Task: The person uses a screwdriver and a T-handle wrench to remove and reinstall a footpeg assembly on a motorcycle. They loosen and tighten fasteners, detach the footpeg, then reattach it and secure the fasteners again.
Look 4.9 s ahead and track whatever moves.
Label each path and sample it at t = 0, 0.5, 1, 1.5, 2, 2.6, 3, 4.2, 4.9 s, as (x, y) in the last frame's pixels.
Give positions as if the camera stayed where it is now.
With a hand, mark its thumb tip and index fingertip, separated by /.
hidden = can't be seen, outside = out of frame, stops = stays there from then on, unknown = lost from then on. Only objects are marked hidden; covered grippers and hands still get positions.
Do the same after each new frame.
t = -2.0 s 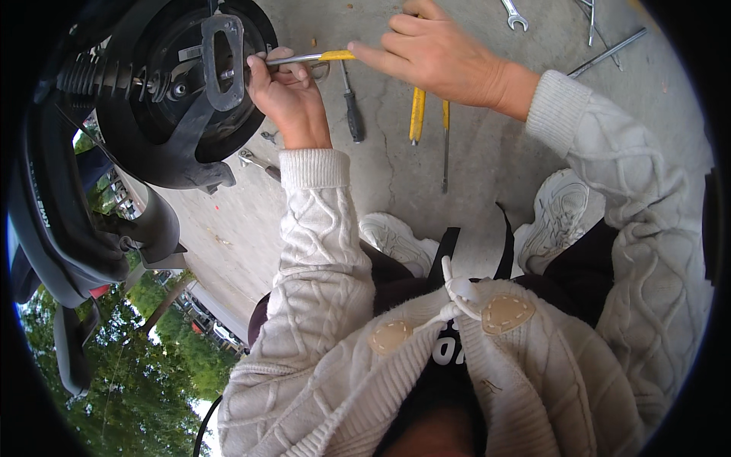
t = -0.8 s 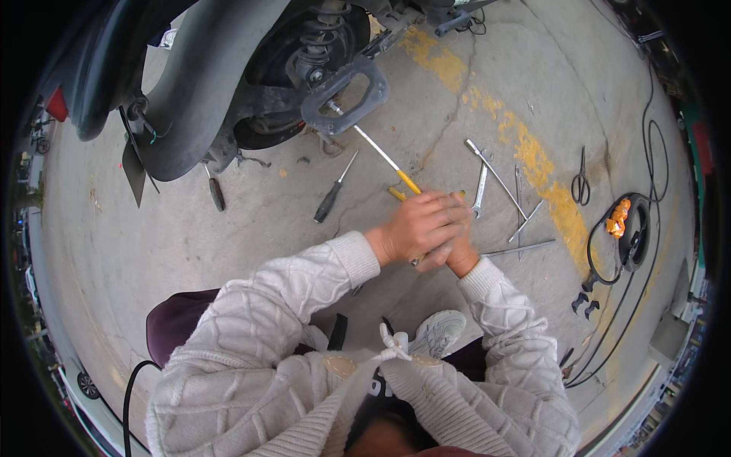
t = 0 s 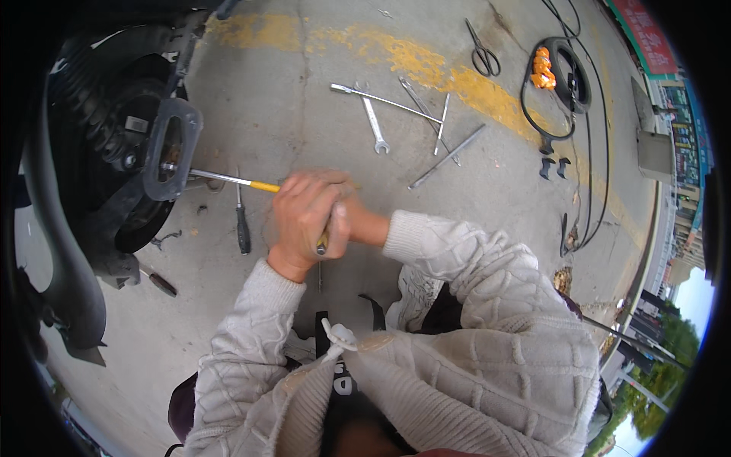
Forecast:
yellow T-handle socket wrench: (255, 185) (313, 174) (426, 181) (410, 201) (407, 190) (411, 173) (400, 153) hidden (477, 304)
thin yellow T-handle wrench: (320, 272) (320, 272) (320, 272) (320, 272) (326, 238) (330, 210) (349, 200) stops
black-handled screwdriver: (241, 216) (241, 216) (241, 216) (241, 216) (241, 216) (241, 216) (241, 216) (267, 245) (272, 218)
left hand: (341, 206)/(342, 190) (372, 231)/(377, 185) (296, 243)/(278, 241) (313, 236)/(301, 236) (320, 240)/(313, 236) (328, 220)/(328, 220) (339, 216)/(345, 211) (266, 264)/(253, 262) (282, 277)/(265, 289)
right hand: (305, 215)/(309, 203) (362, 188)/(356, 179) (445, 209)/(441, 189) (417, 227)/(427, 223) (423, 210)/(426, 203) (421, 188)/(425, 184) (411, 170)/(413, 166) (498, 314)/(496, 310) (487, 319)/(484, 315)

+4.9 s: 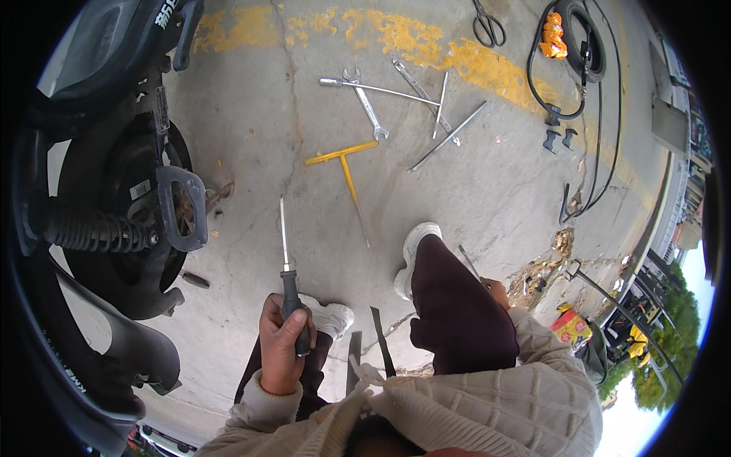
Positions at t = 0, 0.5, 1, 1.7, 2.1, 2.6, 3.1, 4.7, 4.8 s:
yellow T-handle socket wrench: (474, 270) (479, 269) (467, 364) (450, 452) outside (244, 453) outside (66, 233) (79, 231)
black-handled screwdriver: (289, 280) (377, 310) outside outside outside hidden hidden (69, 159) (100, 155)
left hand: (303, 308)/(293, 312) (377, 327)/(377, 330) outside outside outside unknown
right hand: (482, 285)/(481, 280) (480, 271)/(479, 269) (439, 307)/(430, 313) (462, 409)/(456, 415) (326, 420)/(332, 401) (276, 417)/(282, 415) (231, 444)/(237, 442) (93, 196)/(95, 197) (106, 195)/(107, 197)

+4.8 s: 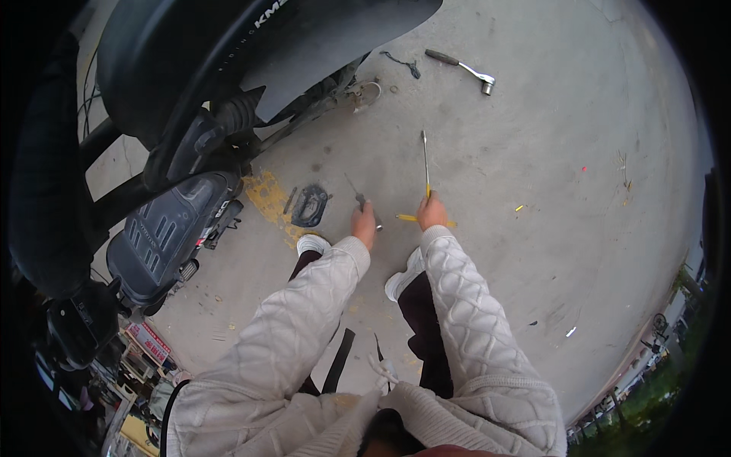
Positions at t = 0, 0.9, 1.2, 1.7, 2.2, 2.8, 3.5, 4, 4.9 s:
yellow T-handle socket wrench: (428, 189) (414, 187) (403, 189) stops
black-handled screwdriver: (361, 201) (372, 170) stops
black oval footpeg: (310, 206) (310, 206) (310, 206) (310, 206) (310, 206) (310, 215) (339, 232) stops
left hand: (369, 201)/(370, 207) (303, 116)/(307, 120) (291, 121)/(293, 120) (286, 122)/(284, 110) stops
right hand: (423, 198)/(429, 199) (406, 185)/(424, 186) (413, 185)/(433, 182) (355, 134)/(366, 135) (348, 168)/(351, 165) (314, 198)/(312, 193) (315, 212)/(313, 202) (341, 156)/(338, 152) (306, 128)/(304, 123)

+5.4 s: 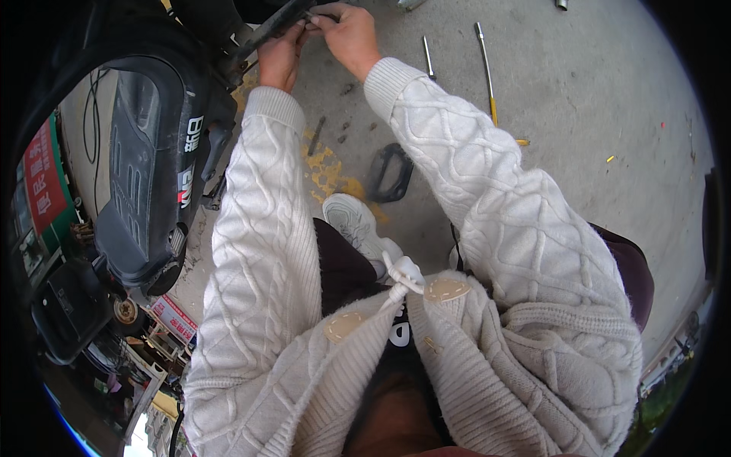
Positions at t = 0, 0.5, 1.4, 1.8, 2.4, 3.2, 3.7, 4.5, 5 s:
yellow T-handle socket wrench: (492, 99) (492, 99) (492, 99) (492, 99) (488, 100) (377, 105) (397, 94) (385, 108) (419, 80)
left hand: (299, 23)/(297, 13) (297, 23)/(294, 13) (290, 31)/(294, 19) (294, 35)/(301, 22) (304, 19)/(308, 14) (321, 27)/(329, 21) (334, 28)/(310, 21) (330, 21)/(319, 17) (329, 16)/(322, 14)
right hand: (314, 20)/(310, 14) (309, 19)/(315, 18) (305, 17)/(317, 19) (310, 13)/(303, 31) (489, 115)/(501, 117) (416, 119)/(414, 100) (434, 93)/(411, 98) (459, 148)/(462, 146) (474, 138)/(476, 139)

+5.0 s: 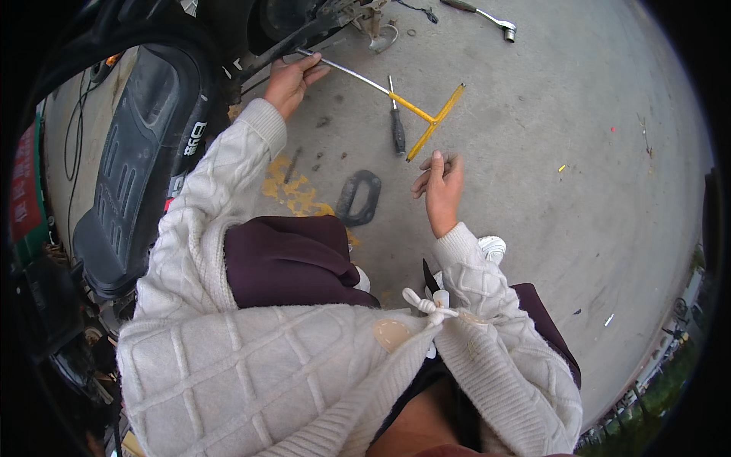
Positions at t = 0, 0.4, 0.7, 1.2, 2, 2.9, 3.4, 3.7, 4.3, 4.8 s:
yellow T-handle socket wrench: (391, 96) (383, 58) (379, 56) (398, 78) (367, 115) (361, 121) (356, 117) stops
right hand: (434, 154)/(435, 157) (417, 91)/(428, 69) (404, 75)/(400, 63) (417, 103)/(424, 101) (386, 135)/(382, 134) (402, 158)/(383, 165) (411, 156)/(393, 164) (403, 160)/(405, 158) (413, 158)/(404, 162) (395, 168)/(384, 163)

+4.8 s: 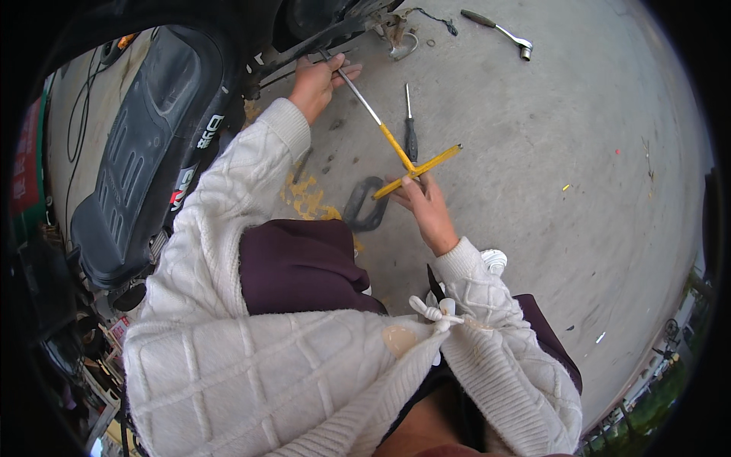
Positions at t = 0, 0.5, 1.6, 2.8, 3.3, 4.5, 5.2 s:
yellow T-handle socket wrench: (382, 126) (371, 130) (379, 125) (381, 123) (378, 125) (454, 137) (454, 137)
black-handled screwdriver: (409, 123) (409, 123) (409, 123) (409, 123) (409, 123) (382, 117) (302, 93)
left hand: (340, 55)/(330, 54) (338, 57)/(328, 55) (338, 55)/(333, 56) (422, 195)/(444, 174) (426, 181)/(424, 175) (345, 117)/(351, 121) (296, 75)/(312, 79)
right hand: (409, 178)/(398, 172) (415, 169)/(401, 167) (422, 159)/(402, 167) (385, 169)/(391, 148) (385, 176)/(390, 158) (383, 144)/(395, 123) (317, 128)/(317, 93)

